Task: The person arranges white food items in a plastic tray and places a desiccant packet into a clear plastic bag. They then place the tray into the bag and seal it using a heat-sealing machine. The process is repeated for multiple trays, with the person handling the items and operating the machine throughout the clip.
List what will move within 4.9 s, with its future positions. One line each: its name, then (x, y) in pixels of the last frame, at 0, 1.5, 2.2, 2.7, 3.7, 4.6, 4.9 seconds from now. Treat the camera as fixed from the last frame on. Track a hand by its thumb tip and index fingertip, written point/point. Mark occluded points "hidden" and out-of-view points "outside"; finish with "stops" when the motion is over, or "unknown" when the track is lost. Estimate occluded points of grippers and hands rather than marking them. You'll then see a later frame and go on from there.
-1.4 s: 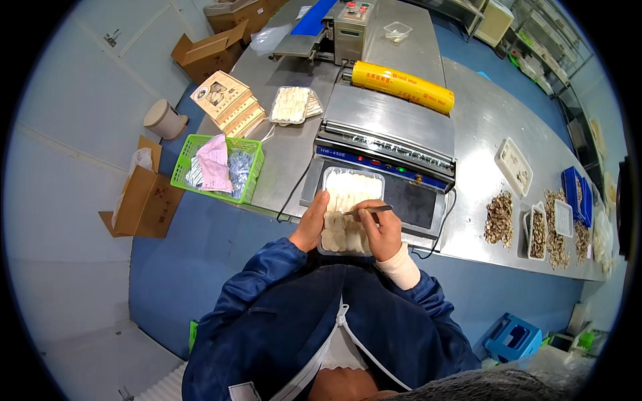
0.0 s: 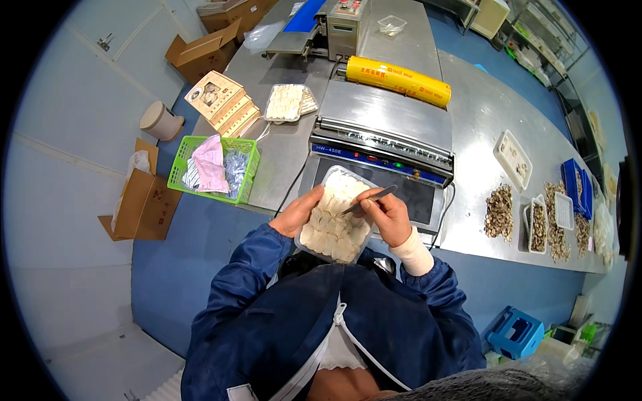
clear plastic tray of white food slices: (337, 216) (338, 216) (324, 189) (326, 192) (334, 205) (335, 214) (336, 214)
metal tweezers: (370, 199) (370, 199) (374, 202) (385, 197) (398, 197) (385, 205) (386, 204)
left hand: (321, 186)/(340, 190) (323, 188)/(340, 191) (294, 172)/(314, 169) (298, 174)/(318, 171) (307, 182)/(326, 182) (311, 187)/(331, 190) (312, 188)/(331, 191)
right hand: (366, 202)/(361, 198) (367, 202)/(364, 198) (369, 204)/(367, 200) (380, 199)/(377, 195) (392, 199)/(388, 195) (382, 208)/(379, 205) (382, 207)/(378, 205)

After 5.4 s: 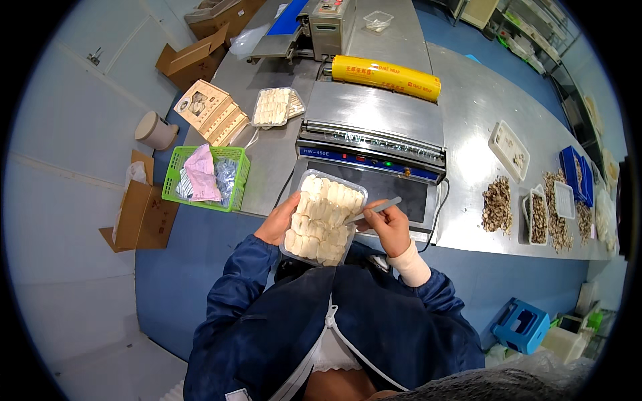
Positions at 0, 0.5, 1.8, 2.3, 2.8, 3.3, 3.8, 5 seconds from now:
metal tweezers: (373, 210) (373, 209) (370, 216) (364, 215) (378, 191) (361, 191) (364, 200) (357, 196)
right hand: (367, 212)/(366, 208) (367, 212)/(364, 209) (366, 220)/(361, 218) (359, 220)/(356, 217) (374, 192)/(372, 187) (356, 195)/(355, 191) (362, 201)/(360, 196) (354, 197)/(352, 197)

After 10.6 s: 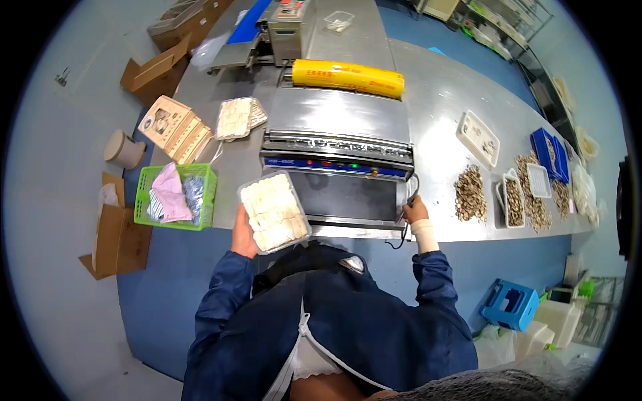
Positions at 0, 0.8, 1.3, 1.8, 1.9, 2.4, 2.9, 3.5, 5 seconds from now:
clear plastic tray of white food slices: (273, 212) (273, 201) (276, 204) (262, 214) (260, 216) (246, 233) (239, 248) (217, 295) (88, 141)
left hand: (245, 202)/(266, 195) (243, 197)/(264, 185) (247, 201)/(267, 189) (231, 214)/(247, 200) (230, 218)/(244, 204) (221, 240)/(233, 223) (218, 259)/(227, 241) (205, 303)/(210, 283) (89, 249)/(96, 243)
right hand: (402, 203)/(408, 201) (331, 223)/(330, 209) (317, 226)/(315, 214) (323, 200)/(325, 180) (313, 198)/(315, 176) (309, 196)/(309, 172) (309, 194)/(310, 171) (255, 275)/(247, 273) (103, 149)/(102, 149)

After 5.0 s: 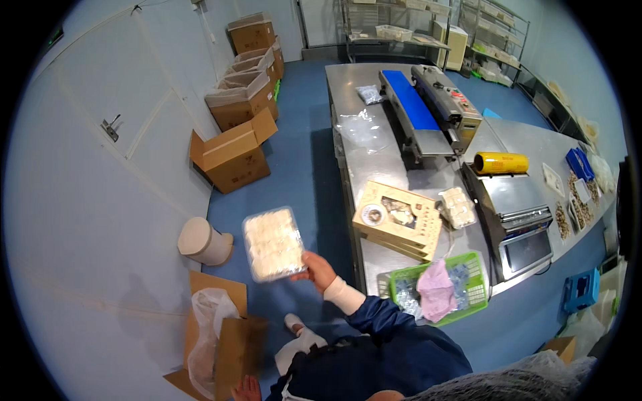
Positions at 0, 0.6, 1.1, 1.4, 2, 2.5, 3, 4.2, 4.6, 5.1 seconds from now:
clear plastic tray of white food slices: (274, 244) (344, 171) (375, 187) (374, 172) stops
printed plastic bag of desiccant packets: (369, 94) (369, 94) (369, 94) (369, 94) (364, 91) (362, 87) (386, 85) (439, 154) stops
left hand: (223, 384)/(233, 376) (209, 184)/(221, 184) (306, 113)/(311, 119) (354, 105)/(352, 101) (355, 101)/(363, 95) (348, 84)/(356, 88) (386, 86)/(388, 90) (442, 140)/(444, 147) stops
right hand: (303, 256)/(291, 256) (344, 188)/(342, 183) (370, 208)/(374, 214) (361, 206)/(374, 212) (375, 126)/(384, 126) (376, 92)/(388, 96) (402, 91)/(402, 93) (465, 173)/(460, 178) stops

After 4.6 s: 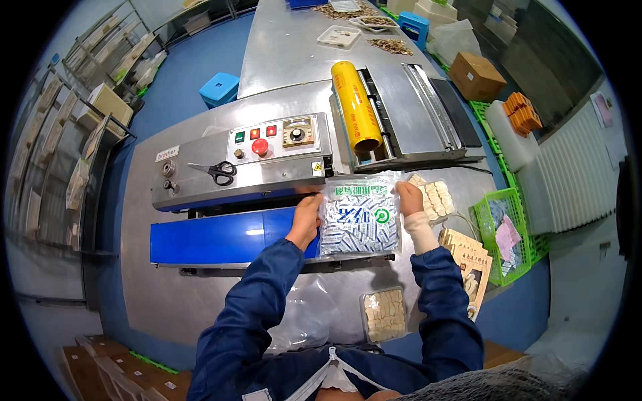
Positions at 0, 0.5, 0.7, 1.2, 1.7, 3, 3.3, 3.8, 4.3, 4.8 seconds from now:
printed plastic bag of desiccant packets: (360, 216) (364, 218) (358, 216) (360, 219) (355, 215) (285, 226) (269, 228) (247, 231) (229, 228) (213, 226)
left hand: (320, 196)/(326, 198) (323, 196)/(329, 199) (316, 195)/(322, 197) (322, 195)/(326, 200) (312, 194)/(316, 196) (239, 202)/(244, 203) (222, 220)/(218, 215) (217, 237)/(202, 231) (194, 229)/(190, 225) (182, 222)/(178, 221)
right hand: (399, 183)/(394, 190) (404, 186)/(402, 196) (397, 180)/(395, 189) (401, 186)/(398, 195) (392, 176)/(391, 184) (354, 202)/(355, 211) (357, 231)/(357, 238) (352, 273)/(351, 277) (315, 296)/(314, 297) (306, 303)/(305, 304)

